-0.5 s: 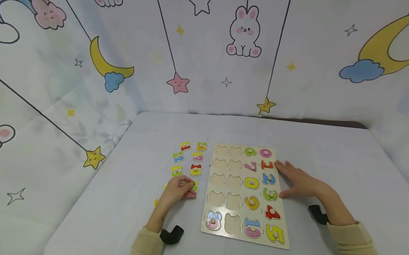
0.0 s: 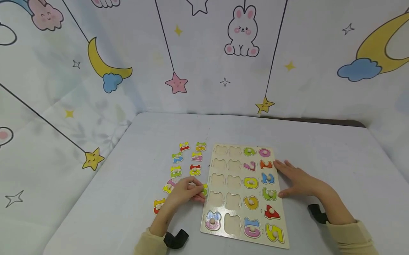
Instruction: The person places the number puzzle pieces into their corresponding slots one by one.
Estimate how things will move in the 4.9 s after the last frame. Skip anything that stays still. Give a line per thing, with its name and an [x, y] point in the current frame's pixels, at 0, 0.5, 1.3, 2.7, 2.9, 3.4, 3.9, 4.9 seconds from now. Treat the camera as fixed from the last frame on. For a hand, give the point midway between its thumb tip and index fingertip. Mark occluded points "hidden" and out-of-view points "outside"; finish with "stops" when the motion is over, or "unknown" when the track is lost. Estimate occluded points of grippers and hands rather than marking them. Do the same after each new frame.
green number 19 puzzle piece: [204, 190] [219, 198] [218, 198] stops
red number 15 puzzle piece: [158, 205] [158, 205] [158, 205] [158, 205] [158, 205] [158, 205] [162, 206] [233, 225]
left hand: [206, 189] [221, 198] [220, 197] [219, 200] [218, 200] [176, 198] [164, 207] [236, 225]

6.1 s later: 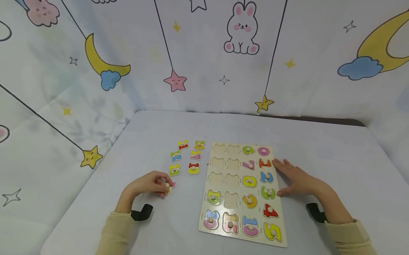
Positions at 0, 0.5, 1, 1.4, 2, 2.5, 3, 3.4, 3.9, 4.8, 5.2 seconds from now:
pink and yellow number 14 puzzle piece: [169, 186] [216, 191] [235, 201] [235, 201] [231, 200] stops
red and yellow number 18 puzzle piece: [194, 169] [194, 169] [194, 169] [194, 169] [195, 169] [202, 169] [233, 181] stops
yellow-green number 13 puzzle piece: [174, 170] [174, 170] [174, 170] [174, 170] [174, 170] [174, 170] [174, 170] [174, 170] [174, 170] [181, 171] [200, 173]
left hand: [170, 189] [216, 192] [237, 202] [237, 202] [196, 166] [204, 169] [234, 180] [235, 180] [234, 178] [182, 170] [201, 172]

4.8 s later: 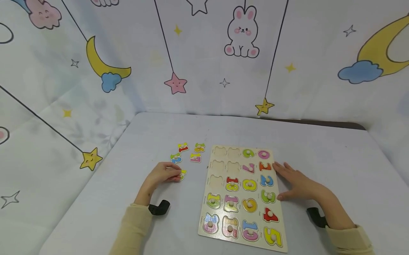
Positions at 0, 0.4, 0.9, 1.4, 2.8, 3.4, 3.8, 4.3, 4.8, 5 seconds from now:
yellow-green number 13 puzzle piece: [181, 174] [200, 176] [218, 182] stops
pink and yellow number 17 puzzle piece: [196, 158] [196, 158] [196, 158] [196, 158] [223, 167] [235, 169] [236, 169] [222, 167] stops
left hand: [181, 172] [200, 175] [219, 181] [213, 173] [227, 164] [237, 167] [237, 169] [224, 166] stops

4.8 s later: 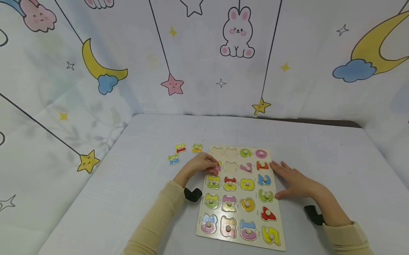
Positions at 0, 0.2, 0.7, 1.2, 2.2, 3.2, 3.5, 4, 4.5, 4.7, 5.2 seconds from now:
red and yellow number 18 puzzle piece: [230, 184] [230, 184] [230, 184] [230, 184] [230, 184] [230, 184] [231, 185] [220, 180] [215, 182] stops
yellow-green number 13 puzzle piece: [213, 182] [213, 182] [213, 182] [216, 183] [233, 168] stops
left hand: [219, 166] [219, 165] [212, 165] [217, 182] [235, 166] [234, 166] [233, 181] [223, 180] [216, 183] [217, 183] [229, 165]

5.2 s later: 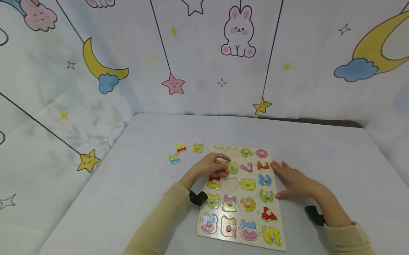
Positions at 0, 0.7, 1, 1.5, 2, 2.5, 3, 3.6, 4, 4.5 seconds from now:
yellow-green number 13 puzzle piece: [232, 168] [235, 169] [232, 180] [232, 184] stops
blue and yellow number 12 puzzle piece: [174, 159] [174, 159] [174, 159] [174, 159] [174, 159] [176, 160] [196, 158] [233, 169] stops
left hand: [230, 165] [236, 169] [233, 178] [235, 183] [221, 165] [177, 157] [198, 155] [235, 166] [236, 165] [200, 144]

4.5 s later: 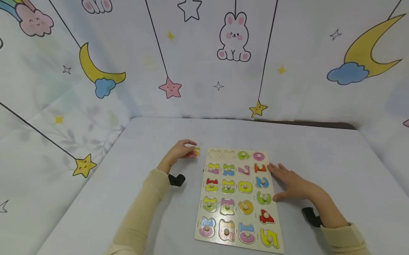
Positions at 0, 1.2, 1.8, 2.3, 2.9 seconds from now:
orange and green number 16 puzzle piece: [196, 152] [218, 154] [215, 154] [215, 154] hidden
red and yellow number 11 puzzle piece: [178, 151] [178, 151] [179, 151] [180, 150] [231, 155]
left hand: [197, 147] [217, 152] [195, 145] [182, 149] [233, 153]

